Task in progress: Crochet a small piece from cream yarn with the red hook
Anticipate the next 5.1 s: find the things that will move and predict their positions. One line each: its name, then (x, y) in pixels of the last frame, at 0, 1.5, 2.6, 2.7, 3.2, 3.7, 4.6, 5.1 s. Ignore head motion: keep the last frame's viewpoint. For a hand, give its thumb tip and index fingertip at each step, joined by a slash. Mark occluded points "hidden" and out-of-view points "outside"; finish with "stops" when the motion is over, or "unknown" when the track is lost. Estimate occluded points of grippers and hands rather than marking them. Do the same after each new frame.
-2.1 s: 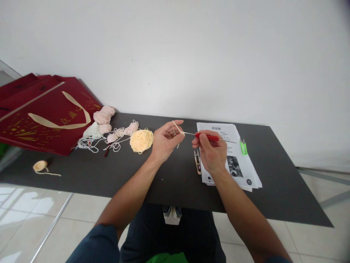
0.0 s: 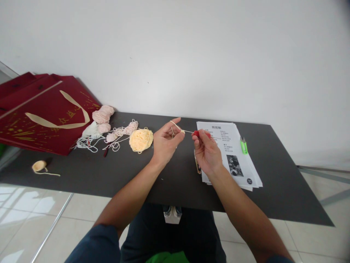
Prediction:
red crochet hook: (201, 134) (209, 137) (205, 137) (204, 137) (198, 136) (199, 136) (203, 135) (206, 136)
right hand: (201, 129)/(200, 132) (202, 133)/(202, 134) (198, 139)/(202, 134) (199, 137)/(201, 133) (197, 134)/(194, 133) (199, 132)/(196, 134) (203, 132)/(200, 134) (204, 134)/(203, 135)

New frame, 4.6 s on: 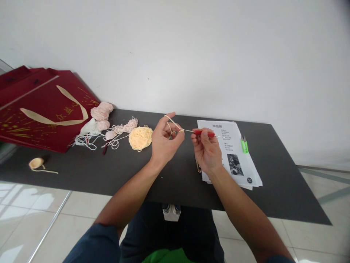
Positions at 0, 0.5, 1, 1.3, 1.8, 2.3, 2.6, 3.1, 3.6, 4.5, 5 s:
red crochet hook: (205, 134) (208, 135) (205, 143) (201, 147) (195, 150) (204, 134) (210, 132) (211, 133) (213, 134) (203, 133) (203, 132)
small cream yarn crochet piece: (182, 131) (181, 131) (180, 130) (180, 128) (180, 126) (182, 128) (185, 133) (183, 135) (183, 141) (182, 132) (181, 133)
left hand: (185, 132)/(176, 114) (182, 131)/(177, 117) (180, 131)/(174, 115) (180, 127)/(170, 115) (182, 127)/(173, 117) (184, 128)/(175, 114) (188, 133)/(179, 115) (184, 135)/(180, 115) (185, 142)/(189, 122) (186, 132)/(182, 120) (185, 134)/(180, 117)
right hand: (205, 130)/(201, 132) (206, 132)/(204, 133) (198, 140)/(199, 138) (191, 145)/(192, 139) (185, 146)/(185, 139) (200, 134)/(198, 131) (207, 131)/(207, 131) (205, 131)/(205, 132) (209, 133)/(209, 134) (202, 128)/(200, 132) (204, 129)/(201, 132)

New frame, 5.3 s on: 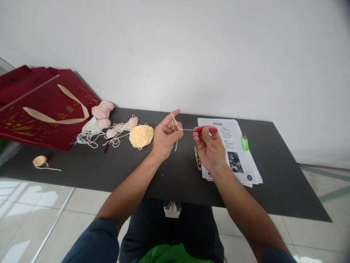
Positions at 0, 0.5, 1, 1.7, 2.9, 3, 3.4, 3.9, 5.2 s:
small cream yarn crochet piece: (180, 131) (179, 134) (179, 141) (183, 137) (185, 131) (185, 131) (185, 130) (187, 131) (183, 129)
left hand: (185, 132)/(180, 110) (181, 137)/(188, 117) (180, 143)/(194, 130) (186, 140)/(188, 127) (187, 131)/(185, 118) (187, 132)/(184, 115) (188, 131)/(185, 115) (189, 131)/(185, 116) (187, 130)/(180, 112)
right hand: (205, 127)/(203, 129) (204, 133)/(205, 132) (206, 137)/(207, 135) (205, 130)/(204, 130) (199, 127)/(197, 129) (199, 127)/(197, 129) (198, 128)/(196, 129) (197, 128)/(195, 128) (197, 131)/(198, 130)

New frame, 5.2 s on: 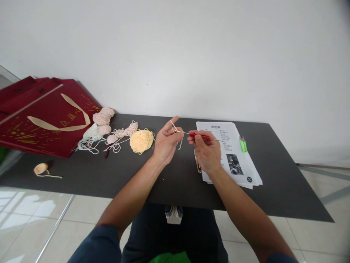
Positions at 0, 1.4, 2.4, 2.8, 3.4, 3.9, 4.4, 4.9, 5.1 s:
red crochet hook: (200, 136) (209, 136) (203, 133) (200, 134) (199, 135) (203, 133) (205, 134) (205, 134) (208, 134)
left hand: (185, 134)/(178, 117) (182, 140)/(184, 127) (187, 137)/(184, 128) (189, 137)/(185, 120) (189, 137)/(185, 119) (187, 137)/(185, 124) (185, 138)/(184, 123) (186, 138)/(182, 119) (185, 137)/(181, 119)
right hand: (195, 135)/(196, 133) (202, 135)/(205, 135) (201, 129)/(200, 132) (197, 130)/(197, 132) (197, 131)/(196, 132) (201, 130)/(200, 132) (201, 131)/(202, 133) (202, 132)/(203, 134) (203, 131)/(205, 134)

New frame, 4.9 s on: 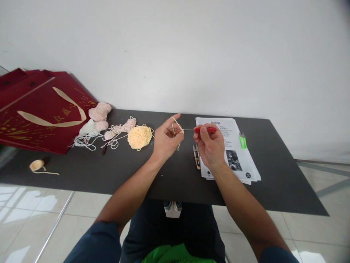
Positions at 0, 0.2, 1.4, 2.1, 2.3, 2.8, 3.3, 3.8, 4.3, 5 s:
red crochet hook: (205, 130) (208, 130) (203, 142) (193, 145) (199, 138) (206, 136) (211, 132) (212, 129) (202, 130) (202, 131)
small cream yarn crochet piece: (182, 131) (181, 131) (180, 131) (178, 125) (178, 126) (181, 131) (183, 136) (184, 136) (181, 130) (182, 128)
left hand: (185, 133)/(181, 114) (184, 133)/(180, 114) (180, 131)/(177, 118) (180, 126)/(176, 116) (180, 127)/(177, 115) (184, 131)/(178, 117) (185, 137)/(186, 122) (186, 138)/(187, 128) (184, 131)/(182, 128) (185, 129)/(180, 115)
right hand: (202, 127)/(203, 129) (203, 127)/(205, 129) (194, 141)/(193, 139) (186, 144)/(184, 138) (190, 138)/(190, 134) (197, 135)/(198, 134) (203, 131)/(206, 131) (206, 127)/(209, 129) (200, 125)/(200, 128) (200, 126)/(200, 127)

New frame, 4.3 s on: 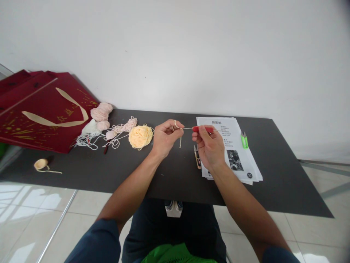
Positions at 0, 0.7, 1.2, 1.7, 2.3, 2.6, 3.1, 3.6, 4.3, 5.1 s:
red crochet hook: (203, 129) (203, 130) (197, 145) (203, 131) (209, 130) (210, 132) (210, 131) (210, 132) (200, 129) (188, 126)
small cream yarn crochet piece: (181, 129) (182, 128) (182, 127) (181, 129) (181, 129) (180, 130) (179, 134) (179, 138) (185, 132) (180, 131)
left hand: (185, 130)/(183, 128) (185, 129)/(180, 115) (183, 126)/(177, 113) (183, 129)/(179, 114) (184, 130)/(179, 114) (183, 131)/(179, 116) (182, 135)/(185, 122) (179, 138)/(185, 127) (189, 135)/(188, 125) (183, 134)/(180, 128)
right hand: (200, 124)/(200, 128) (200, 125)/(201, 127) (189, 143)/(188, 135) (198, 131)/(200, 130) (204, 130)/(206, 129) (202, 132)/(206, 131) (203, 131)/(206, 130) (203, 133)/(206, 131) (197, 126)/(198, 128) (191, 130)/(186, 130)

